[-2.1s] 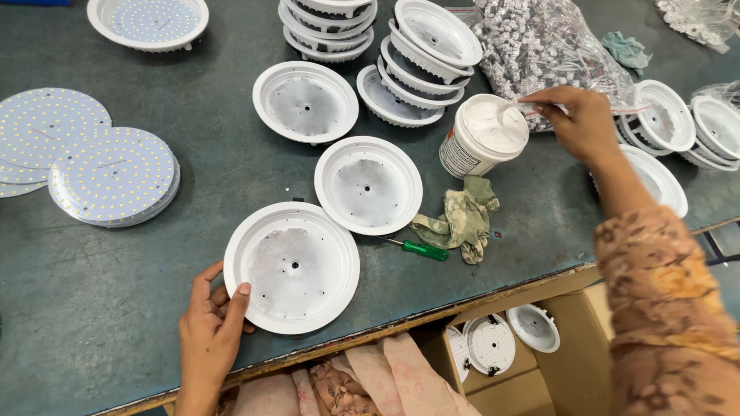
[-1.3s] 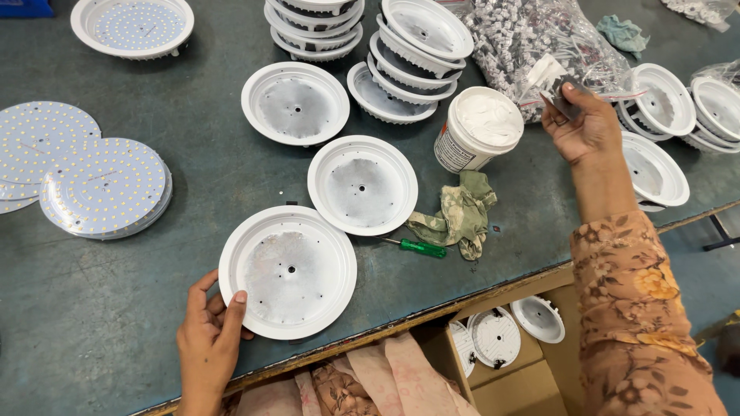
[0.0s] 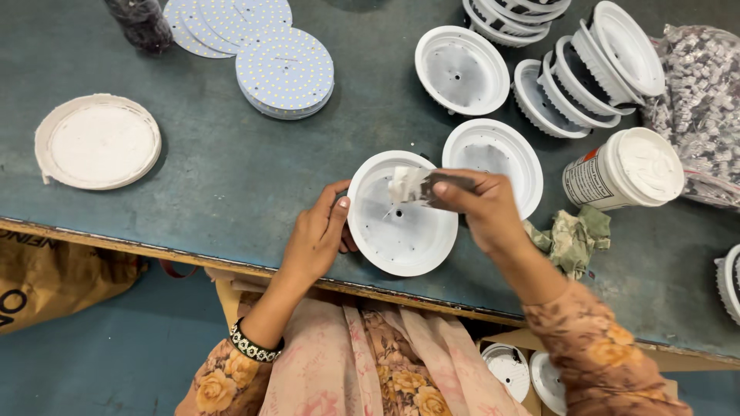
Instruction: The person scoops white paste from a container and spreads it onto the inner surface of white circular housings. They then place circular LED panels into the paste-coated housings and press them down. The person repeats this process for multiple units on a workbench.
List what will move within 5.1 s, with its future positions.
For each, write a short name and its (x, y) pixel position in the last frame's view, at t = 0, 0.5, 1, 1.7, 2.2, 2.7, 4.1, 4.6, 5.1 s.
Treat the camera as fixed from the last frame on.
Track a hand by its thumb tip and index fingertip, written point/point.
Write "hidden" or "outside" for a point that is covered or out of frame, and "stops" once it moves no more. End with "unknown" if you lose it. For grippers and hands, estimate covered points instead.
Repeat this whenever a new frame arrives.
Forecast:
small flat paste scraper: (425, 186) (417, 190) (408, 181) (409, 201) (425, 226) (413, 227) (371, 235) (396, 191) (383, 214)
left hand: (344, 198)/(355, 185) (352, 203)/(355, 186) (360, 203)/(360, 179) (359, 202)/(355, 178) (359, 202)/(355, 179) (358, 201)/(353, 178) (350, 197)/(348, 175) stops
right hand: (441, 187)/(433, 175) (429, 196)/(422, 182) (418, 186)/(411, 177) (436, 214)/(413, 202) (443, 242)/(430, 228) (410, 234)/(412, 223) (395, 248)/(373, 239) (411, 197)/(397, 186) (408, 217)/(393, 209)

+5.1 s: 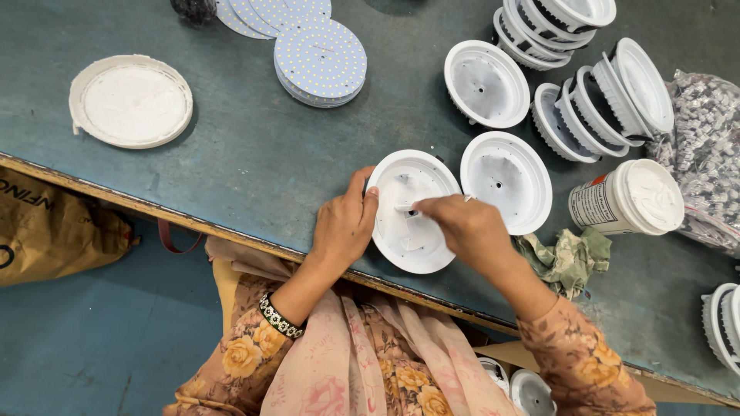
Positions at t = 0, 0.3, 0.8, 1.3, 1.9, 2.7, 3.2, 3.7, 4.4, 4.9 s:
small flat paste scraper: (407, 209) (418, 174) (407, 178) (401, 243) (445, 214) (479, 208) (422, 200) (417, 243) (456, 181) (428, 212)
round LED panel: (320, 57) (320, 57) (320, 57) (320, 57) (320, 57) (360, 80) (395, 186) (372, 182) (422, 220) (411, 210)
left hand: (374, 188)/(373, 169) (373, 188)/(371, 169) (372, 188)/(371, 169) (372, 187)/(370, 168) (378, 170)/(365, 148) (345, 45)/(357, 3) (393, 196)/(376, 107) (372, 185)/(338, 114) (426, 239)/(424, 150) (403, 210)/(410, 148)
right hand: (430, 215)/(418, 206) (433, 180)/(422, 169) (419, 189)/(410, 176) (434, 252)/(408, 240) (461, 222)/(455, 206) (492, 210)/(490, 194) (443, 221)/(441, 202) (443, 261)/(437, 247) (464, 193)/(463, 175) (440, 236)/(443, 215)

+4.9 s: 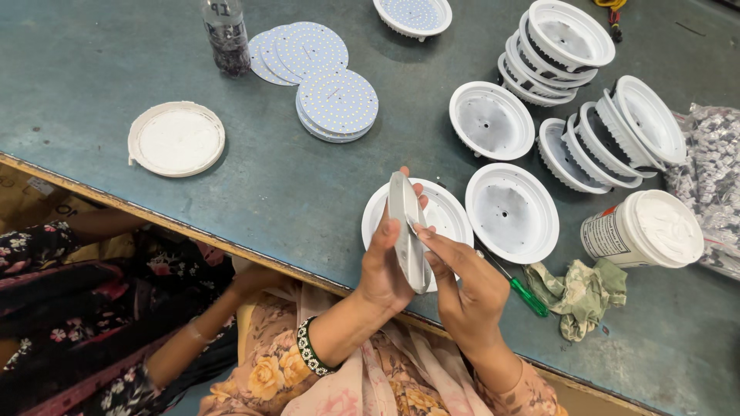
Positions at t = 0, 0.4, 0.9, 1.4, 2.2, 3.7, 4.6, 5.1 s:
small flat paste scraper: (416, 230) (422, 244) (414, 290) (417, 234) (406, 271) (446, 221) (459, 209) (449, 217)
round LED panel: (408, 231) (392, 236) (373, 230) (388, 243) (377, 227) (409, 226) (421, 238) (415, 233)
left hand: (387, 225)/(406, 175) (340, 183)/(422, 189) (313, 175)/(388, 181) (363, 220)/(405, 187) (361, 223)/(371, 170) (384, 202)/(425, 171) (418, 252)/(428, 172) (411, 240)/(418, 171)
right hand: (430, 253)/(428, 232) (448, 268)/(434, 259) (445, 311)/(428, 305) (442, 262)/(432, 239) (436, 298)/(424, 274) (471, 245)/(467, 222) (471, 216)/(468, 201) (460, 227)/(458, 210)

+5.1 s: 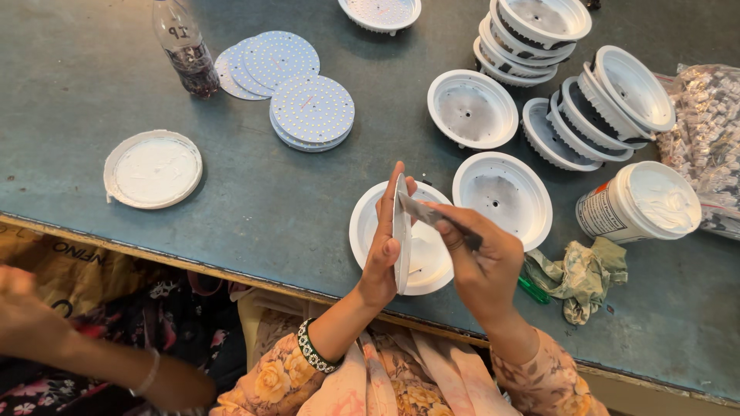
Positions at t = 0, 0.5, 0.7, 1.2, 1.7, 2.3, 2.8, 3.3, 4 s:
small flat paste scraper: (428, 215) (423, 212) (400, 220) (389, 219) (389, 243) (395, 224) (381, 214) (356, 223) (359, 300)
round LED panel: (400, 233) (388, 229) (388, 230) (391, 230) (386, 222) (376, 231) (367, 233) (368, 231) (352, 228)
left hand: (387, 246)/(394, 170) (360, 238)/(385, 168) (365, 233)/(385, 168) (366, 231)/(384, 173) (354, 217)/(377, 172) (333, 222)/(378, 171) (323, 230)/(370, 166) (330, 230)/(364, 171) (303, 217)/(345, 170)
right hand: (440, 224)/(437, 206) (437, 221)/(429, 202) (420, 235)/(413, 216) (413, 246)/(403, 226) (412, 269)/(403, 251) (424, 248)/(416, 225) (412, 237)/(399, 219) (392, 245)/(374, 226) (399, 319)/(379, 307)

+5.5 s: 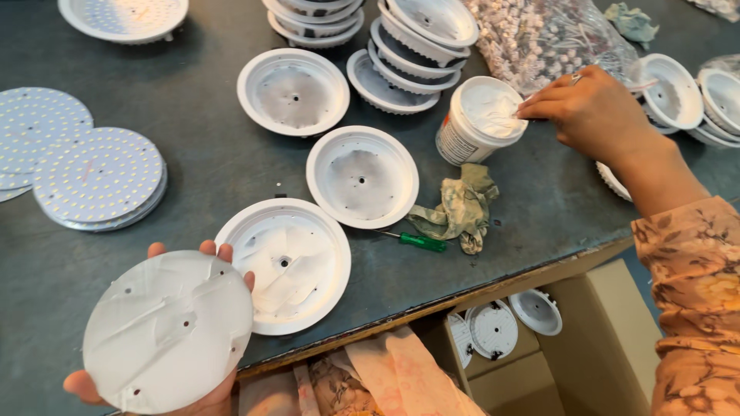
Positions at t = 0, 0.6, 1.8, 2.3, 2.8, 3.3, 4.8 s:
small flat paste scraper: (517, 114) (535, 100) (547, 119) (415, 187) (253, 272) (241, 299) (395, 202)
round LED panel: (169, 332) (158, 327) (181, 313) (247, 303) (246, 329) (241, 325) (264, 260)
left hand: (72, 353)/(161, 238) (49, 380)/(150, 243) (88, 353)/(179, 233) (161, 331)/(246, 230) (206, 391)/(228, 241) (205, 373)/(215, 243) (297, 281)/(242, 193)
right hand: (558, 114)/(527, 111) (558, 104)/(545, 107) (547, 118)/(550, 113) (437, 192)/(431, 174) (281, 284)/(262, 265) (273, 313)/(251, 297) (413, 207)/(406, 187)

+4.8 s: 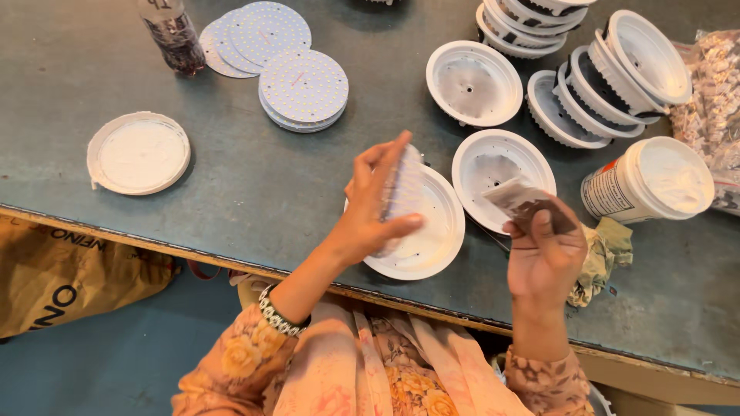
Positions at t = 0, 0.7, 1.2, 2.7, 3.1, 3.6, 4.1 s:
small flat paste scraper: (527, 205) (550, 207) (553, 225) (531, 211) (394, 196) (388, 196) (413, 246)
white circular housing: (406, 221) (406, 221) (413, 190) outside outside hidden hidden
round LED panel: (399, 200) (412, 210) (409, 194) hidden hidden hidden hidden
white circular housing: (503, 180) (503, 180) (503, 180) (396, 160) (391, 223) stops
left hand: (422, 227)/(403, 140) (416, 199)/(407, 143) (365, 169)/(364, 168) (357, 141)/(356, 135) (355, 194)/(358, 179) (351, 192)/(356, 179) (348, 192)/(354, 180)
right hand: (546, 215)/(544, 195) (567, 210)/(563, 199) (570, 224)/(562, 213) (561, 213)/(552, 205) (408, 215)/(398, 198) (406, 220)/(388, 204) (442, 264)/(415, 248)

